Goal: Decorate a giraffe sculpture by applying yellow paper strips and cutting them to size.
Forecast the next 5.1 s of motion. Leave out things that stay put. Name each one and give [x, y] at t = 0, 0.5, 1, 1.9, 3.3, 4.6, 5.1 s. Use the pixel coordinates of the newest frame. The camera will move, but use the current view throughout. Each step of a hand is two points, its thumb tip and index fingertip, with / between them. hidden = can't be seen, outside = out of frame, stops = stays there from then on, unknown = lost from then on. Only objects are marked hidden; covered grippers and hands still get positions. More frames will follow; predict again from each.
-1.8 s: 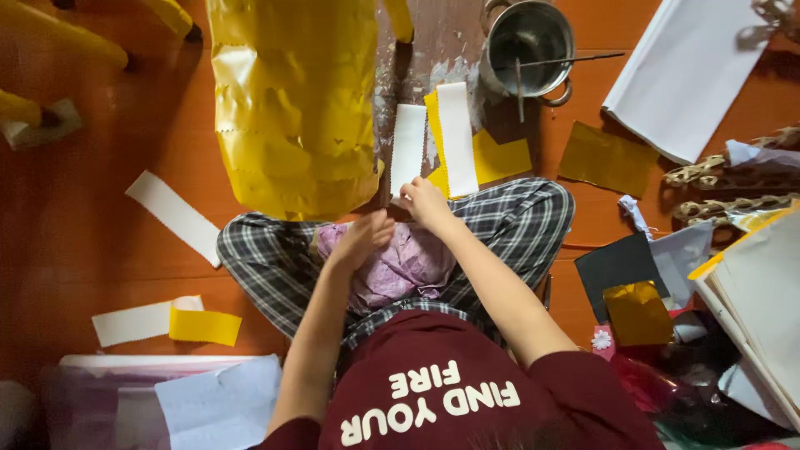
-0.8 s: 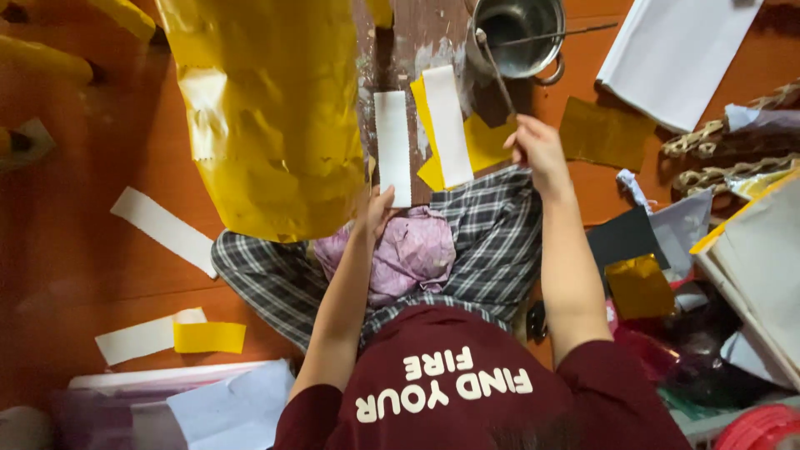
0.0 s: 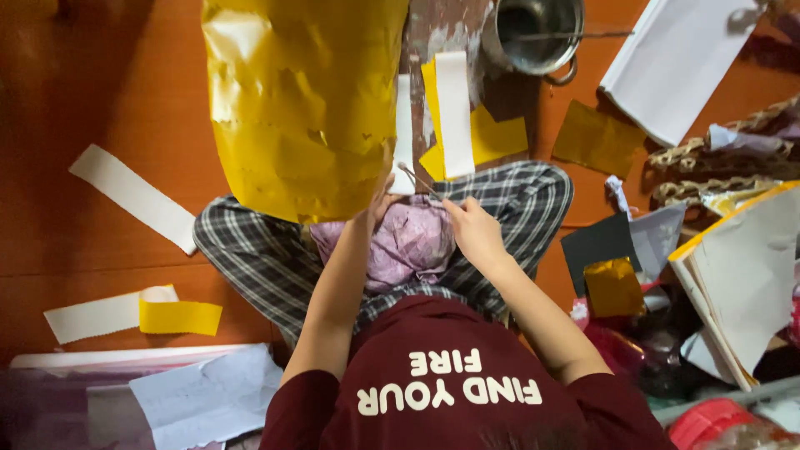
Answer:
thin glue stick: [422, 184] [411, 146] [400, 106] [446, 198] [541, 58] hidden hidden
left hand: [387, 177]/[388, 166] [375, 173]/[384, 162] [388, 172]/[392, 168] [387, 176]/[391, 171] [414, 179]/[403, 143] unknown
right hand: [457, 218]/[442, 204] [468, 247]/[459, 235] [419, 146]/[406, 129] [460, 210]/[457, 203] [420, 170]/[428, 169] unknown

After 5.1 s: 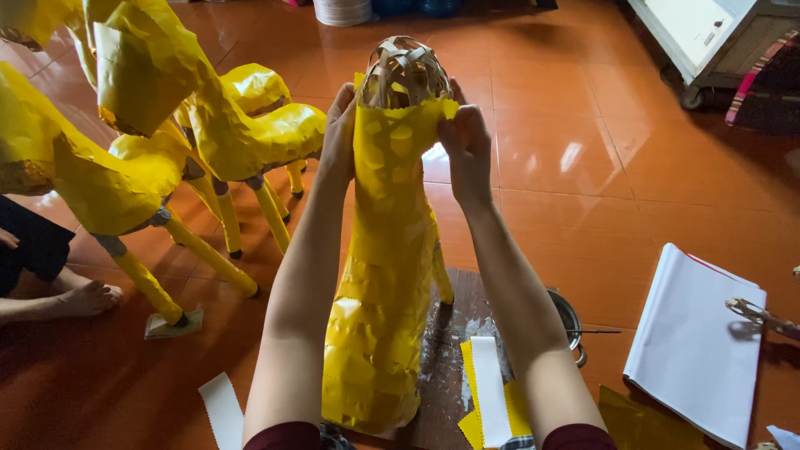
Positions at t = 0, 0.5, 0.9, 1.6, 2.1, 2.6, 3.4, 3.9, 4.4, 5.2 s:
yellow paper-covered giraffe sculpture with woven head: [388, 238] [388, 238] [388, 238] [388, 238] [388, 238] [388, 238] [381, 243] [391, 217] [424, 251] [417, 284]
left hand: [363, 93]/[367, 97] [367, 90]/[379, 85] [332, 103]/[348, 92] [351, 70]/[392, 100] [330, 74]/[387, 102] [337, 80]/[393, 109] [352, 433]/[364, 419] [357, 328]/[325, 313] [387, 339]/[374, 314] [367, 345]/[366, 332]
right hand: [439, 127]/[451, 130] [435, 135]/[457, 120] [459, 136]/[463, 114] [442, 107]/[463, 89] [431, 119]/[436, 97] [442, 109]/[428, 98] [435, 263]/[418, 237] [437, 264]/[444, 253] [381, 341]/[401, 317] [458, 354]/[459, 316]

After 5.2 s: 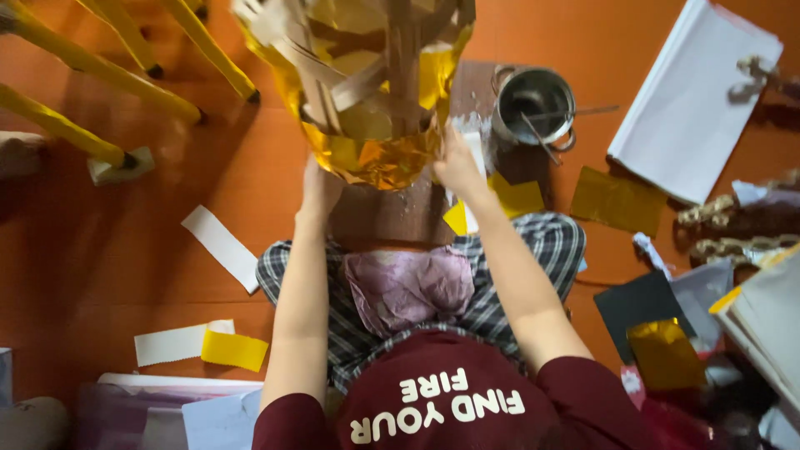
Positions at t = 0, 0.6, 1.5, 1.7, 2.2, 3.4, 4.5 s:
yellow paper-covered giraffe sculpture with woven head: [369, 87] outside stops
thin glue stick: [539, 138] [539, 138] [539, 138] [536, 127] [491, 272] [432, 264] hidden
yellow paper strip with white back: [474, 162] [476, 177] [410, 214] [401, 212] [393, 201] [387, 193] [405, 213]
left hand: [336, 166]/[331, 153] [415, 238]/[416, 225] [406, 235]/[405, 226] [400, 229]/[396, 224] [398, 222]/[394, 217] [394, 215]/[392, 221] [404, 222]/[403, 221]
right hand: [439, 163]/[439, 117] [473, 220]/[474, 210] [520, 149]/[527, 132] [549, 144]/[541, 133] [497, 263]/[486, 254] [455, 284]/[447, 275] [436, 209]/[427, 183]

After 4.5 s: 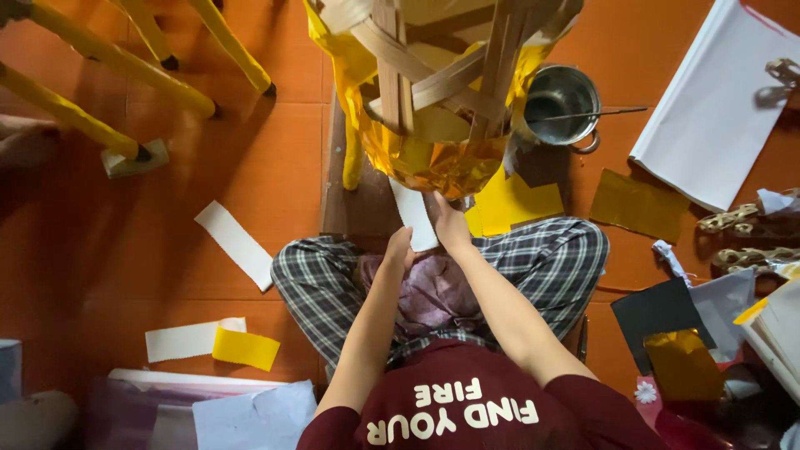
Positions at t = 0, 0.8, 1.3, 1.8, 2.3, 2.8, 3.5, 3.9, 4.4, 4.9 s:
yellow paper-covered giraffe sculpture with woven head: [425, 87] [425, 87] [425, 87] [425, 87] [425, 87] [425, 87] [425, 87] [425, 87] outside [428, 91]
thin glue stick: hidden [554, 128] [594, 163] stops
yellow paper strip with white back: [414, 215] [416, 206] [425, 206] [510, 174] outside outside outside outside hidden hidden
left hand: [411, 224]/[410, 223] [407, 213]/[409, 218] [426, 222]/[412, 182] [262, 207]/[227, 175] outside outside outside outside outside [343, 209]/[346, 201]
right hand: [445, 212]/[436, 187] [544, 161]/[546, 130] [457, 233]/[453, 230] outside outside outside outside outside [573, 25]/outside [486, 210]/[487, 199]

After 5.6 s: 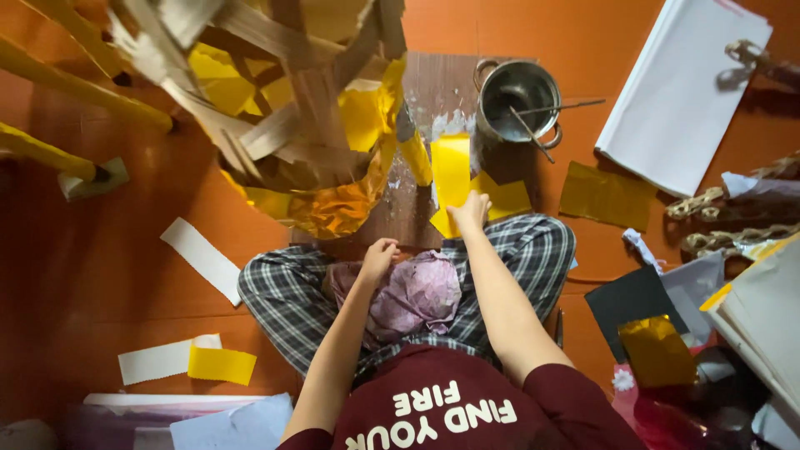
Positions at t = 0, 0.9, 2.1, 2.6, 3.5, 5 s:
thin glue stick: [531, 134] [531, 134] [383, 209] [366, 209] hidden [409, 210]
yellow paper strip with white back: [451, 175] [432, 224] [369, 188] [372, 191] [378, 193] [378, 179]
left hand: [395, 243]/[399, 239] [417, 238]/[415, 228] [380, 214]/[375, 215] [380, 216]/[376, 214] [384, 213]/[387, 214] [357, 170]/[370, 160]
right hand: [447, 208]/[469, 195] [500, 170]/[492, 165] [435, 233]/[428, 220] [414, 230]/[402, 217] [458, 257]/[449, 243] [452, 240]/[435, 221]

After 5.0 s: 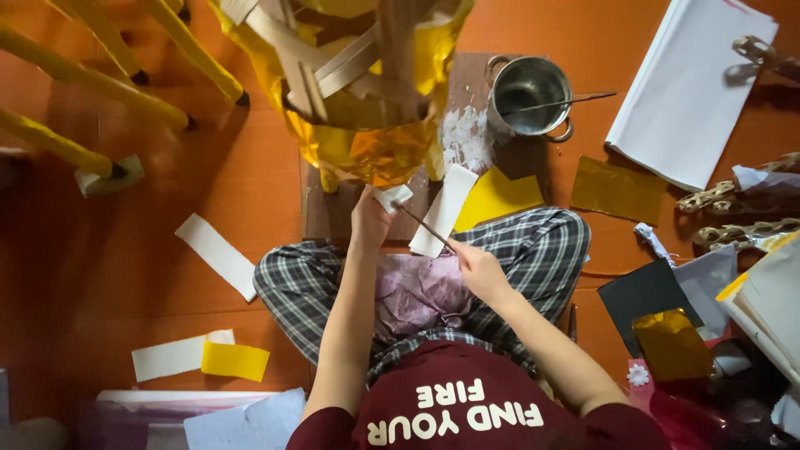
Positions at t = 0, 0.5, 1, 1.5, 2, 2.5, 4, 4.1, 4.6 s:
yellow paper-covered giraffe sculpture with woven head: [356, 81] [356, 81] [356, 81] [356, 81] [356, 81] [356, 81] outside outside [363, 19]
thin glue stick: [422, 225] [452, 206] [491, 180] [548, 143] stops
yellow paper strip with white back: [392, 195] [399, 182] [408, 209] outside outside outside outside outside hidden
left hand: [371, 184]/[383, 175] [378, 182]/[398, 184] [372, 213]/[367, 197] unknown
right hand: [463, 254]/[447, 235] [473, 157]/[472, 132] [467, 206]/[461, 211] outside outside outside outside outside [496, 22]/outside

